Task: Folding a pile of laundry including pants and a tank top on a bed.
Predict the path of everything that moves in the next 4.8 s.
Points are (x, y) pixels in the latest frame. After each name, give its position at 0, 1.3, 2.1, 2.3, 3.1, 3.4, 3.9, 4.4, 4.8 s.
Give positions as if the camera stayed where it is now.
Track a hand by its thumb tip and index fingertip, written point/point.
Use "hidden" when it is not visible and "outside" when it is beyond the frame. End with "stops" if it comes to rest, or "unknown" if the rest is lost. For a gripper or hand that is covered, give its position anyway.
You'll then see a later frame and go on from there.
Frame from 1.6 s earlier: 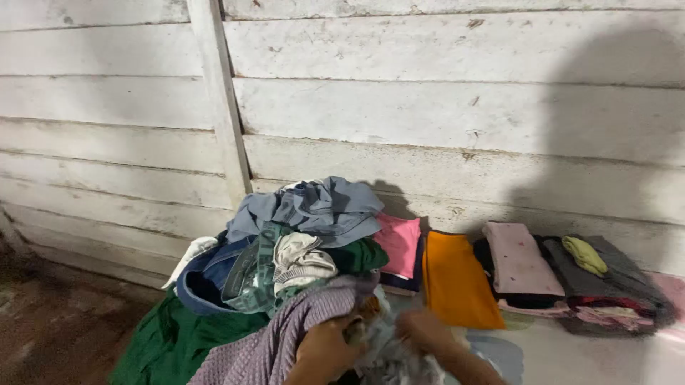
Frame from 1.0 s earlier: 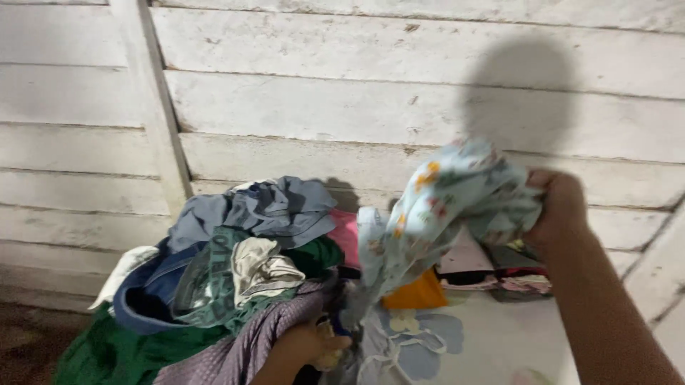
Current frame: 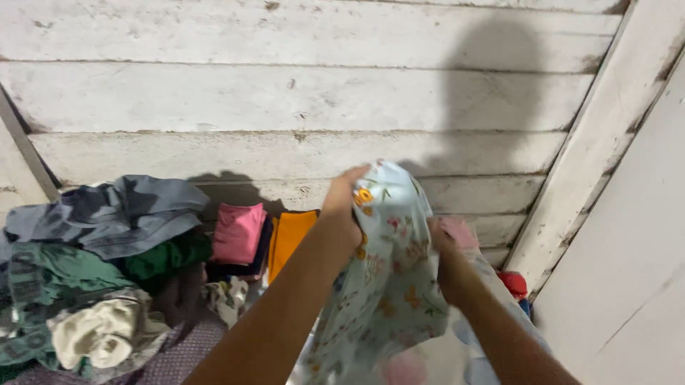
light blue floral pants: (385, 267) (417, 357) (409, 381) (416, 384) outside outside outside outside outside
left hand: (364, 165)/(378, 167) (299, 311)/(309, 301) outside outside (314, 352)/(307, 342) (310, 347)/(304, 350) (302, 345)/(297, 347) (301, 358)/(295, 357) (307, 350)/(294, 359)
right hand: (433, 225)/(407, 231) (494, 322)/(488, 327) (503, 379)/(516, 377) (519, 378)/(540, 375) (502, 355)/(501, 338) (506, 358)/(510, 347) (516, 351)/(509, 347) (491, 356)/(486, 341) (500, 343)/(498, 335)

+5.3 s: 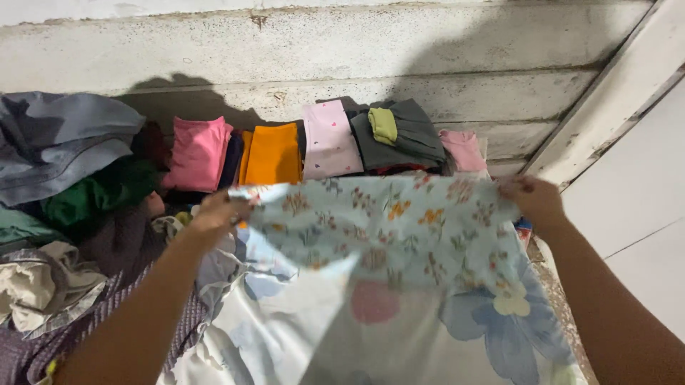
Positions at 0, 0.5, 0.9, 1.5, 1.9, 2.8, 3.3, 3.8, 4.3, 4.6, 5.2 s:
light blue floral pants: (377, 230) (376, 270) (383, 295) (383, 292) stops
left hand: (249, 210)/(253, 198) (241, 309)/(248, 301) (237, 343)/(254, 340) (272, 270)/(262, 254) (276, 283)/(263, 268) (303, 280)/(287, 256) (303, 282)/(291, 257) (368, 320)/(359, 284) (350, 334)/(329, 310) (335, 339)/(306, 306) (287, 293)/(272, 269)
right hand: (499, 198)/(501, 188) (518, 282)/(511, 279) (517, 305)/(513, 306) (459, 232)/(466, 243) (481, 216)/(483, 205) (436, 249)/(440, 225) (412, 259)/(409, 235) (374, 305)/(373, 275) (418, 289)/(426, 270) (421, 300)/(424, 267) (299, 292)/(296, 273)

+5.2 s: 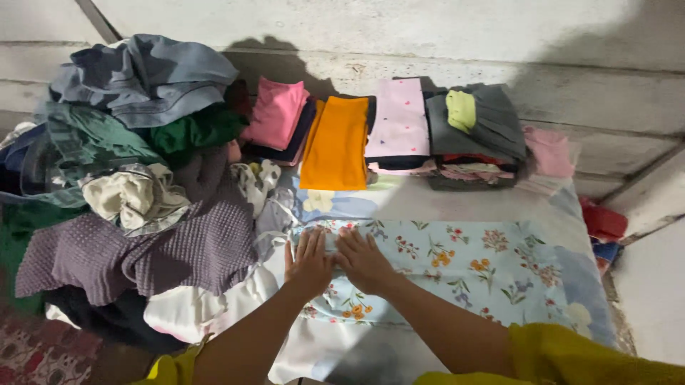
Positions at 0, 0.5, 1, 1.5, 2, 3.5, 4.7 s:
light blue floral pants: (426, 273) (426, 273) (426, 273) (444, 278) (446, 286) (412, 284) (442, 273)
left hand: (330, 255)/(321, 230) (325, 259)/(318, 231) (398, 278)/(389, 240) (496, 253)/(494, 224) (524, 234)/(516, 225) (421, 235)/(428, 220) (524, 226)/(524, 199)
right hand: (341, 257)/(341, 240) (481, 252)/(488, 228) (555, 283)/(578, 265) (569, 319)/(578, 338) (550, 319)/(562, 335) (521, 237)/(541, 215) (559, 308)/(578, 314)

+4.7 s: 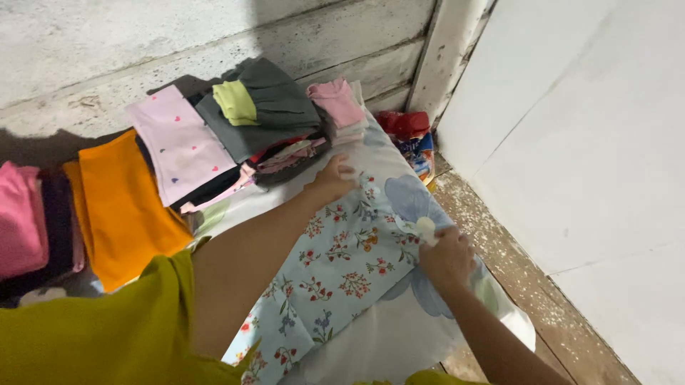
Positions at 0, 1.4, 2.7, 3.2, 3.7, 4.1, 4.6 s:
light blue floral pants: (316, 278) (278, 313) (282, 318) (294, 310) (288, 308) stops
left hand: (359, 185)/(348, 158) (187, 352)/(189, 349) (230, 344)/(197, 359) (292, 298)/(287, 289) (201, 367)/(176, 340) outside/(134, 373) outside/(121, 381)
right hand: (417, 247)/(432, 241) (311, 250)/(319, 221) (373, 278)/(368, 241) (305, 289)/(301, 251) (196, 365)/(188, 329) (196, 336)/(198, 294) (204, 316)/(201, 281)

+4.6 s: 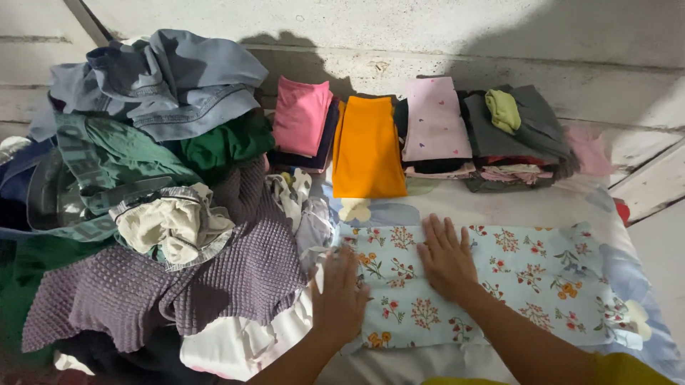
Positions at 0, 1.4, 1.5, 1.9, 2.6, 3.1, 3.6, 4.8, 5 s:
light blue floral pants: (471, 284) (477, 271) (475, 266) (471, 277) (478, 277) (485, 282) (473, 286) (488, 290) (478, 291)
left hand: (368, 289)/(355, 257) (501, 303)/(480, 293) (554, 297)/(531, 285) (620, 316)/(610, 306) (505, 333)/(495, 329) (485, 328)/(482, 322) (437, 272)/(432, 276) (403, 261)/(399, 233) (382, 247)/(371, 231)
right hand: (417, 249)/(422, 223) (476, 230)/(448, 234) (535, 227)/(500, 225) (590, 251)/(573, 250) (603, 282)/(609, 235) (607, 310)/(622, 248) (585, 249)/(585, 227) (574, 251)/(576, 223) (568, 246)/(567, 220)

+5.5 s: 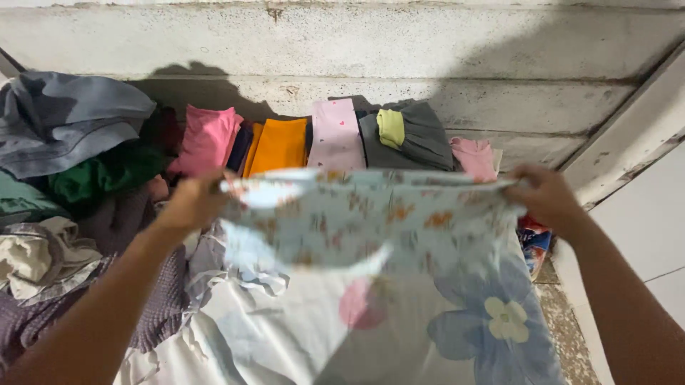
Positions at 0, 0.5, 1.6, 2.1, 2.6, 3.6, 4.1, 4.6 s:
light blue floral pants: (369, 222) (377, 271) (371, 284) (371, 284) (371, 284) (361, 279) (323, 287) (317, 284)
left hand: (239, 195)/(239, 188) (245, 307)/(255, 308) (308, 291)/(299, 269) (312, 257)/(299, 239) (345, 264)/(335, 242) (419, 260)/(419, 255) (289, 258)/(297, 264) (300, 260)/(284, 250)
right hand: (506, 192)/(508, 187) (502, 304)/(496, 291) (432, 283)/(433, 267) (434, 251)/(438, 228) (427, 252)/(432, 227) (452, 261)/(454, 259) (283, 322)/(281, 284) (272, 329)/(295, 283)

